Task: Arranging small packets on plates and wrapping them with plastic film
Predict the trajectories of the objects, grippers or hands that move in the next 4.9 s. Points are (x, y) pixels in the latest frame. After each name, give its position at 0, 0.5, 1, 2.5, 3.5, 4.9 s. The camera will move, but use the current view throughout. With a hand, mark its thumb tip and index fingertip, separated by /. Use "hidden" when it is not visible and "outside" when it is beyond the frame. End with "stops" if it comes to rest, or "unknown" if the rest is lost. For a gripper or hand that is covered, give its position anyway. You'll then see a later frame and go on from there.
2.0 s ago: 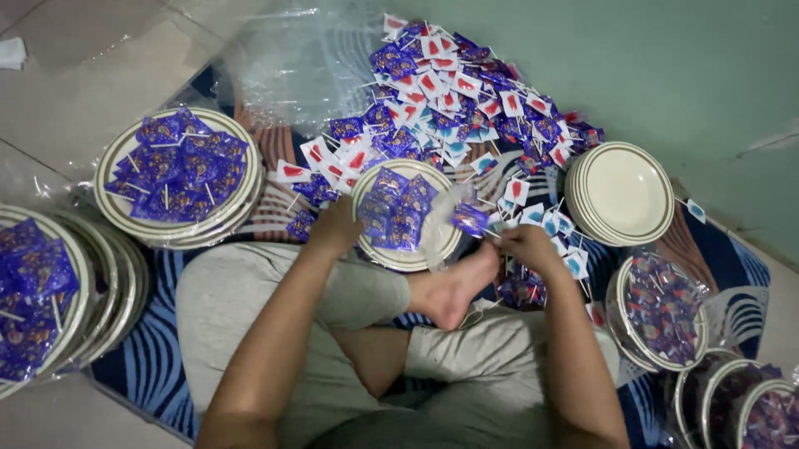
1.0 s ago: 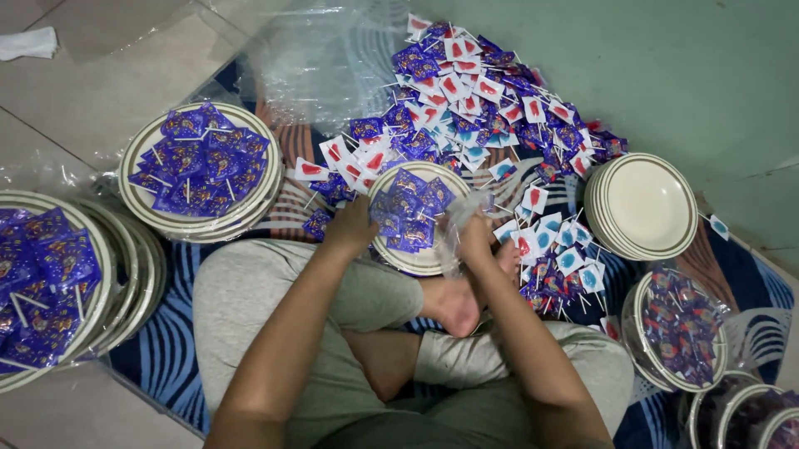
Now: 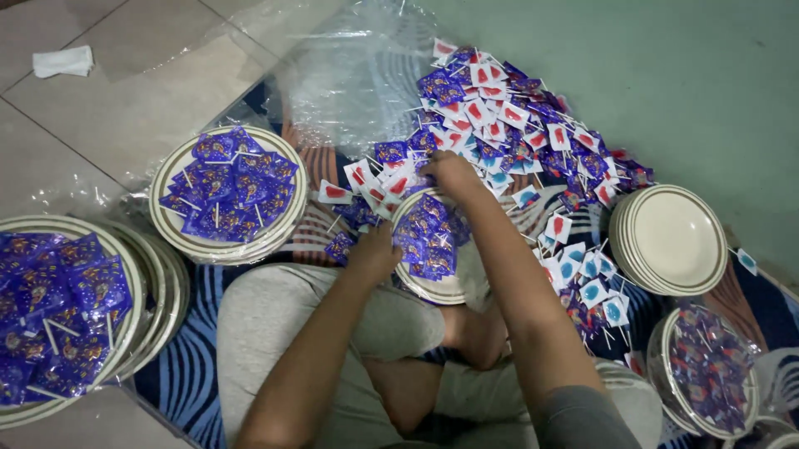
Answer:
purple lollipop packet: (428, 167) (521, 171) (543, 228) hidden hidden hidden
purple lollipop packet: hidden hidden hidden (423, 142) (528, 228) hidden
right hand: (429, 173)/(420, 175) (520, 175)/(527, 170) (580, 250)/(580, 246) (422, 164)/(421, 159) (566, 249)/(568, 255) (434, 165)/(427, 161)

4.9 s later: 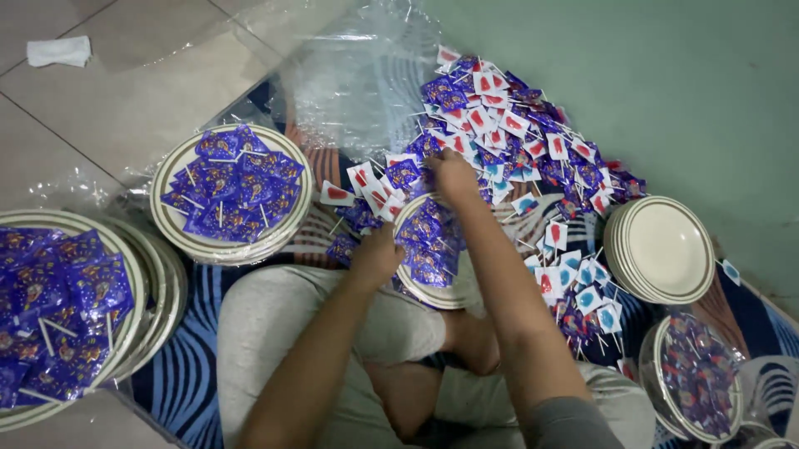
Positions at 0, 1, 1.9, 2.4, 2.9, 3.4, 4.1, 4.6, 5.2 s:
purple lollipop packet: (427, 148) (471, 260) hidden hidden hidden hidden hidden hidden hidden
purple lollipop packet: hidden hidden hidden (459, 170) (566, 200) (541, 246) hidden hidden hidden
right hand: (436, 170)/(428, 166) (492, 274)/(493, 272) (476, 176)/(471, 170) (463, 182)/(461, 181) (585, 203)/(586, 201) (560, 264)/(564, 261) (578, 284)/(577, 277) (499, 269)/(499, 264) (540, 261)/(539, 255)

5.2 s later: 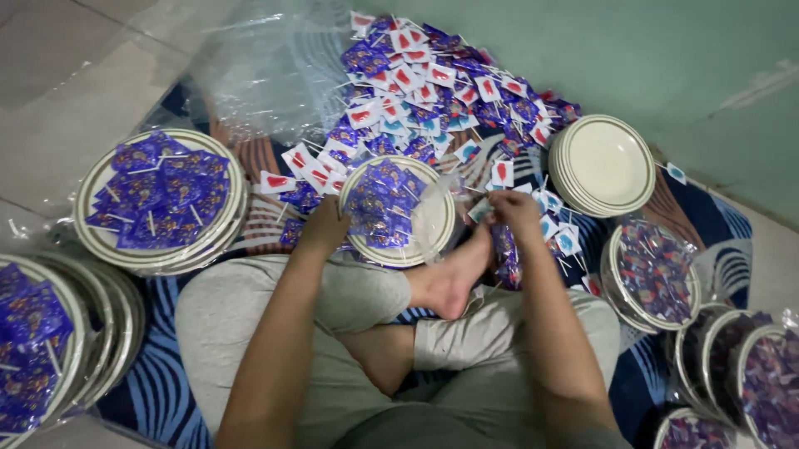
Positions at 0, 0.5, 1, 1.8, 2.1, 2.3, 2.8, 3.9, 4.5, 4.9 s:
purple lollipop packet: hidden hidden hidden hidden hidden hidden hidden hidden (391, 101) (423, 118)
right hand: (489, 200)/(488, 195) (497, 206)/(493, 201) (557, 235)/(561, 235) (441, 214)/(442, 209) (432, 212)/(429, 209) (473, 194)/(471, 190) (516, 195)/(516, 197) (473, 181)/(473, 181) (392, 107)/(387, 103) (430, 131)/(436, 127)

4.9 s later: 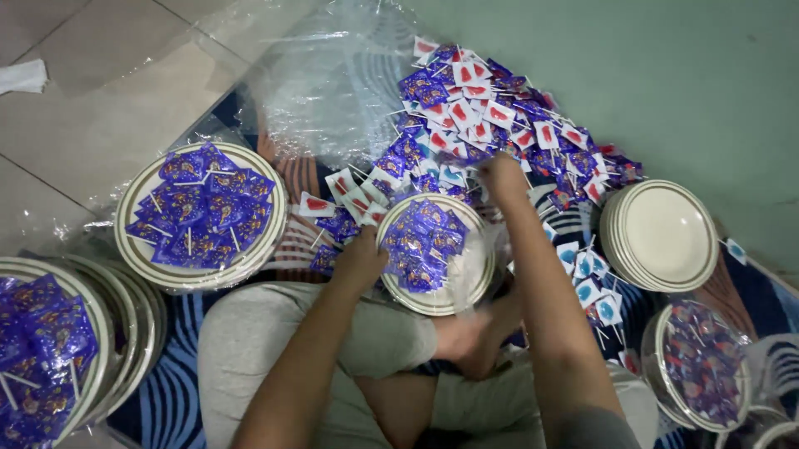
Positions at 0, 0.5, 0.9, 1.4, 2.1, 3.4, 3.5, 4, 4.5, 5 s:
purple lollipop packet: (473, 157) (493, 266) (458, 259) hidden hidden hidden hidden hidden hidden hidden
purple lollipop packet: hidden hidden hidden hidden (372, 219) (486, 280) (471, 283) hidden hidden hidden
purple lollipop packet: hidden hidden hidden hidden hidden hidden hidden (373, 200) (371, 196) (391, 190)
right hand: (479, 171)/(485, 168) (528, 280)/(524, 275) (472, 261)/(473, 258) (449, 202)/(443, 193) (376, 217)/(373, 214) (487, 279)/(490, 262) (475, 282)/(475, 266) (473, 270)/(474, 263) (386, 201)/(375, 195) (410, 194)/(411, 181)

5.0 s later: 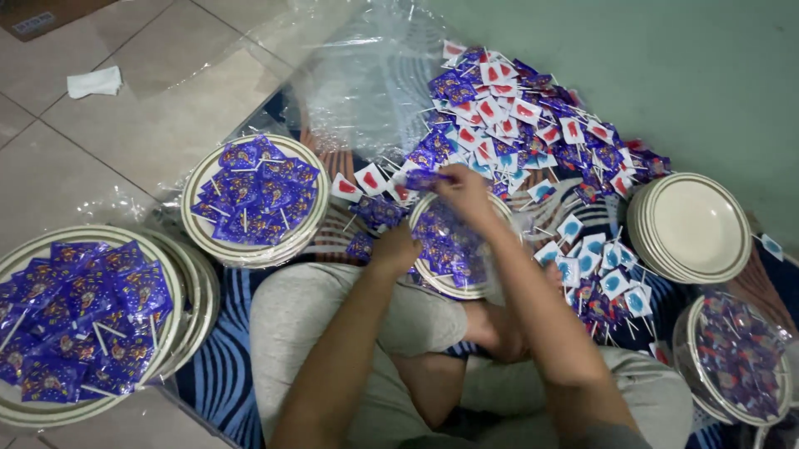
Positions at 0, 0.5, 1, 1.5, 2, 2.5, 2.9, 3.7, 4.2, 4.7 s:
purple lollipop packet: (421, 180) (538, 259) (508, 258) hidden hidden hidden hidden hidden hidden hidden
purple lollipop packet: hidden (402, 190) (402, 190) (402, 190) (402, 190) (402, 186) (415, 201) (554, 233) (523, 252) (511, 247)
right hand: (437, 184)/(439, 173) (548, 256)/(543, 245) (517, 252)/(514, 245) (497, 253)/(500, 250) (447, 198)/(441, 187) (408, 189)/(406, 190) (414, 211)/(406, 193) (570, 236)/(571, 245) (542, 255)/(544, 259) (525, 243)/(531, 249)

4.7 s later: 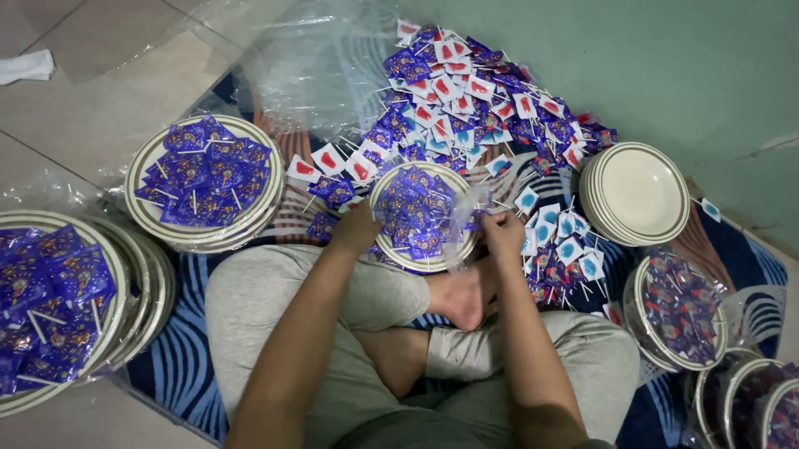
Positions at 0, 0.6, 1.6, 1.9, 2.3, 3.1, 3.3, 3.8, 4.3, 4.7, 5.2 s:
purple lollipop packet: hidden hidden (377, 155) (527, 210) (487, 214) hidden hidden hidden hidden hidden hidden
purple and white packet with red lollipop: (303, 170) (303, 170) (303, 170) (303, 170) (303, 170) (303, 170) (303, 170) (313, 169) (505, 184) (489, 245) hidden
right hand: (483, 216)/(490, 222) (500, 200)/(497, 194) (371, 177)/(375, 151) (530, 216)/(541, 199) (491, 213)/(497, 200) (506, 190)/(504, 182) (440, 167)/(430, 156) (318, 186)/(313, 175) (493, 192)/(516, 166) (489, 240)/(500, 230) (465, 239)/(466, 233)

